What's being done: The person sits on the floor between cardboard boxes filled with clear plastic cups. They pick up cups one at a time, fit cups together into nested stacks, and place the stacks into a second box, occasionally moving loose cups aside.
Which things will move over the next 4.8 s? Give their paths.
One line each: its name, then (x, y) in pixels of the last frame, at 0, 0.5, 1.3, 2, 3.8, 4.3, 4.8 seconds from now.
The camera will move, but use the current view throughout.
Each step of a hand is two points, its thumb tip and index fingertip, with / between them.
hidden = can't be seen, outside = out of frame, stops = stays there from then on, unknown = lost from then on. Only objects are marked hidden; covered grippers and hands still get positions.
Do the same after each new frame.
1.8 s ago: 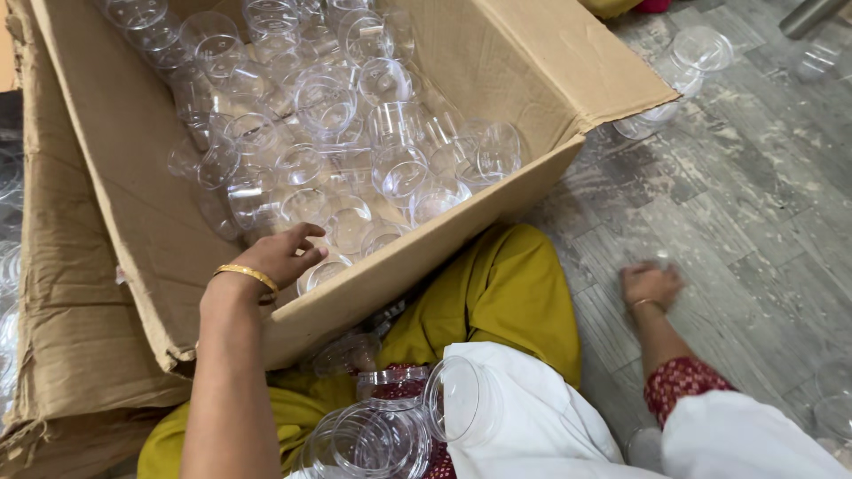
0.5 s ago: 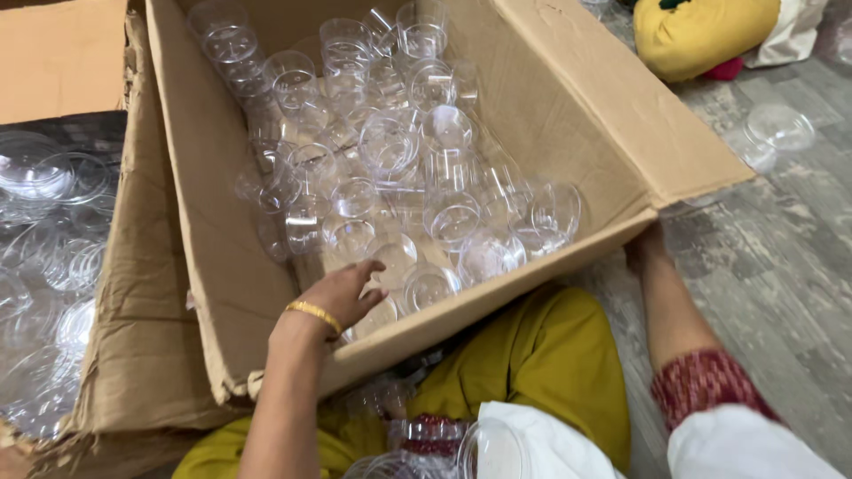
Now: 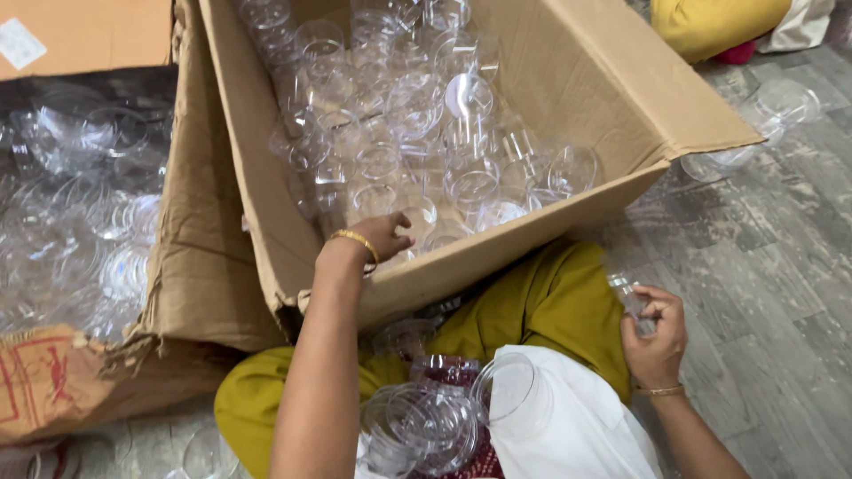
clear round plastic lid: (628, 299) (583, 316) (567, 318) (561, 312) (466, 348) stops
left hand: (414, 240)/(406, 222) (405, 241)/(396, 227) (389, 237)/(382, 231) (401, 238)/(396, 230) (357, 253)/(345, 235) unknown
right hand: (627, 307)/(647, 304) (598, 309)/(598, 272) (528, 339)/(566, 283) (529, 330)/(573, 276) (684, 430)/(712, 437) (759, 440)/(777, 452) outside

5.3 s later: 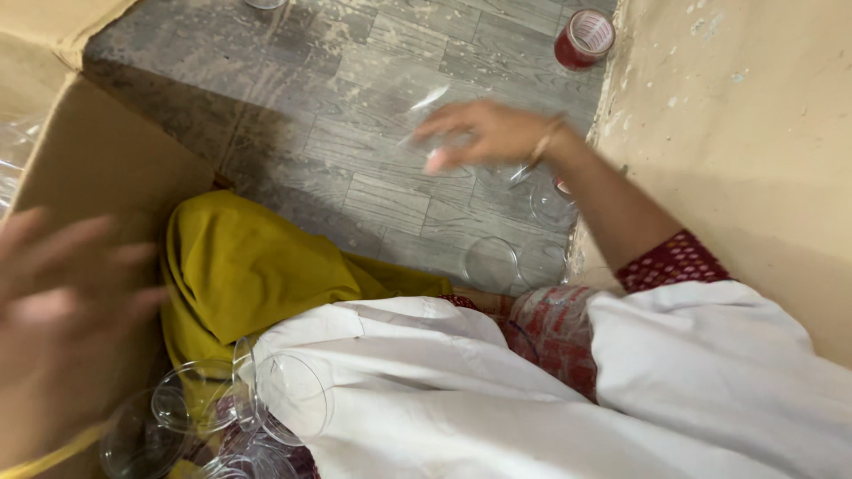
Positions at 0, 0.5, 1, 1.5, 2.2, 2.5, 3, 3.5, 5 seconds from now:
clear plastic cup: (419, 113) (338, 246) (361, 251) (355, 248) outside outside outside outside outside
clear round plastic lid: (559, 197) (559, 197) (565, 188) (611, 135) (473, 144) (50, 258) outside outside outside
left hand: (70, 312)/outside (315, 288)/(283, 223) (336, 294)/(307, 218) (317, 279)/(305, 207) (140, 352)/outside outside outside outside outside
right hand: (431, 170)/(411, 144) (487, 186)/(482, 169) (559, 151)/(557, 175) (636, 77)/(563, 125) (471, 81)/(410, 111) (113, 142)/outside outside outside outside

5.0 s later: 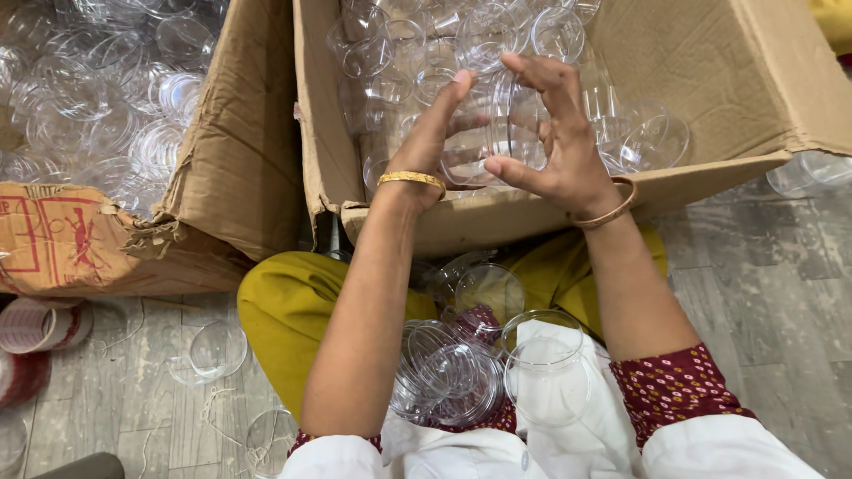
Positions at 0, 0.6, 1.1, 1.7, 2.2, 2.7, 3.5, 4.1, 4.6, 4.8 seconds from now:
clear plastic cup: (473, 133) (478, 117) (474, 121) (467, 123) (464, 127) (472, 130) (461, 120) (713, 238) (686, 304) (685, 286)
clear round plastic lid: (513, 126) (514, 106) (510, 116) (503, 117) (501, 120) (502, 125) (507, 131) (735, 187) (693, 309) (690, 294)
left hand: (463, 75)/(471, 77) (514, 187)/(483, 60) (519, 187)/(478, 65) (519, 183)/(484, 65) (514, 184)/(482, 71) (519, 175)/(488, 70) (444, 86)/(441, 90) (436, 90)/(414, 38) (437, 116)/(433, 75) (442, 117)/(436, 78)
right hand: (489, 168)/(515, 64) (507, 137)/(500, 60) (499, 148)/(496, 64) (515, 118)/(504, 64) (502, 121)/(500, 76) (490, 117)/(488, 66) (475, 188)/(495, 96) (657, 241)/(746, 172) (650, 310)/(709, 291) (650, 311)/(702, 275)

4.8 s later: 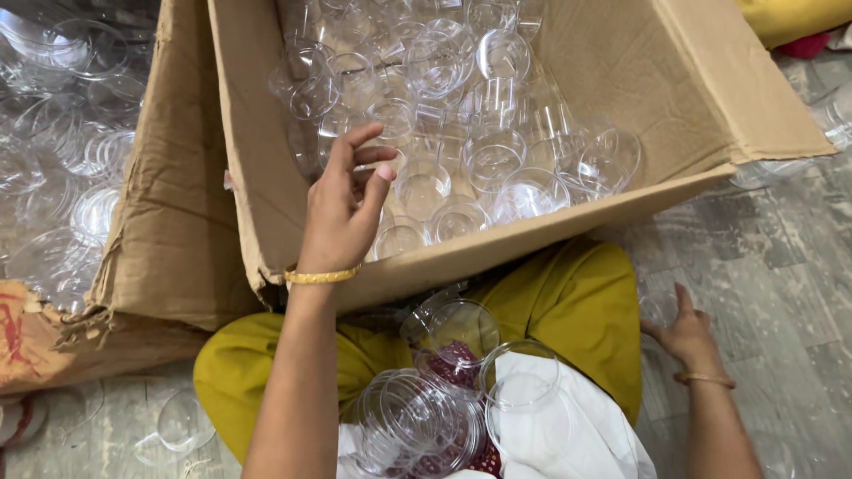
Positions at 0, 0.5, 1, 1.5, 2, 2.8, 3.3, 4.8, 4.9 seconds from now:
clear plastic cup: (656, 306) (659, 332) stops
clear round plastic lid: (666, 301) (662, 315) (656, 340) (656, 340) (656, 340) (656, 340) (656, 340) hidden hidden
clear plastic cup: (603, 162) (603, 162) (598, 162) (416, 144) (317, 119) (342, 155) (369, 171) (679, 325) (675, 320)
clear round plastic lid: (434, 321) (434, 321) (434, 321) (434, 321) (431, 322) (400, 137) (424, 154) (695, 322) (692, 317)
left hand: (388, 166)/(376, 127) (387, 176)/(367, 130) (395, 173)/(391, 147) (426, 221)/(369, 107) (291, 164)/(273, 78) (302, 150)/(313, 95) (321, 132)/(352, 124) (364, 162)/(357, 141) (364, 163)/(357, 141)
right hand: (631, 317)/(676, 276) (631, 323)/(672, 276) (588, 155)/(614, 134) (502, 143)/(507, 109) (423, 298)/(420, 280) (397, 184)/(411, 122) (403, 215)/(435, 96) (656, 335)/(725, 296) (650, 331)/(715, 296)

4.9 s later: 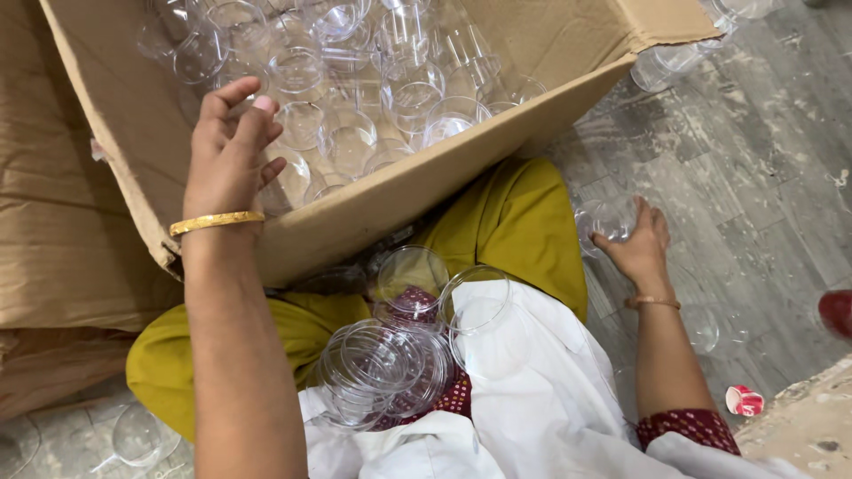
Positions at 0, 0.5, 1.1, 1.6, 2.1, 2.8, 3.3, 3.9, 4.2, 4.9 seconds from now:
clear round plastic lid: (411, 281) (411, 281) (411, 281) (411, 281) (411, 281) (411, 281) (423, 266) (423, 247) (374, 77) (367, 61)
clear plastic cup: (455, 125) (455, 125) (455, 125) (447, 119) (297, 117) (261, 118) (258, 121) (269, 118) (273, 109) (284, 113)
clear plastic cup: hidden hidden (420, 103) (429, 95) (357, 102) (523, 171) (330, 300) stops
left hand: (268, 104)/(256, 84) (271, 106)/(271, 89) (290, 112)/(291, 100) (311, 120)/(309, 104) (261, 84)/(225, 26) (213, 66)/(201, 67) (189, 68)/(199, 51) (190, 60)/(239, 61) (198, 57)/(241, 50) (209, 64)/(277, 56)
right hand: (590, 237)/(640, 193) (593, 210)/(641, 173) (452, 109)/(421, 70) (452, 91)/(441, 97) (338, 42)/(328, 34) (497, 115)/(487, 116) (402, 242)/(384, 239) (433, 268)/(419, 231) (399, 44)/outside (374, 42)/(373, 28)

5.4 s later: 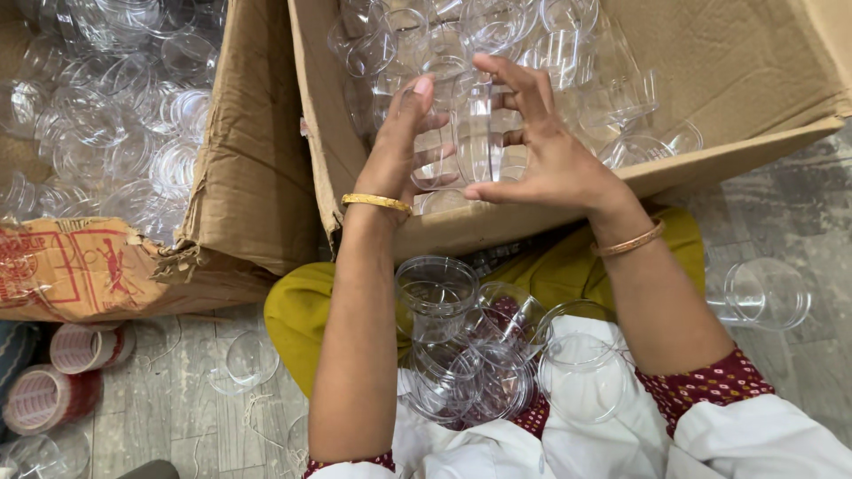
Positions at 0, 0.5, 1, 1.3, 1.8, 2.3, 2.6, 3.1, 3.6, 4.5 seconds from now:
clear round plastic lid: (482, 130) (478, 133) (477, 133) (529, 136) (787, 284) (782, 277) (781, 281) (804, 283) (806, 292) (807, 301)
clear plastic cup: (450, 133) (449, 136) (444, 133) (482, 131) (768, 287) (764, 282) (764, 285) (783, 286) (782, 292) (784, 301)
clear plastic cup: (435, 295) (435, 295) (435, 295) (435, 295) (435, 295) (430, 295) (432, 298) (464, 318) (467, 322) (472, 316)
left hand: (421, 89)/(426, 78) (425, 91)/(437, 80) (434, 103)/(436, 79) (427, 105)/(434, 51) (446, 161)/(456, 144) (451, 314)/(451, 282) (441, 307)/(450, 281) (459, 307)/(462, 290) (466, 309)/(469, 292) (468, 311)/(468, 294)
right hand: (470, 201)/(485, 61) (470, 202)/(476, 75) (467, 207)/(473, 68) (505, 204)/(567, 67) (739, 310)/(813, 243) (736, 305)/(813, 242) (738, 310)/(808, 248) (822, 268)/outside (814, 291)/(800, 280) (814, 300)/(797, 294)

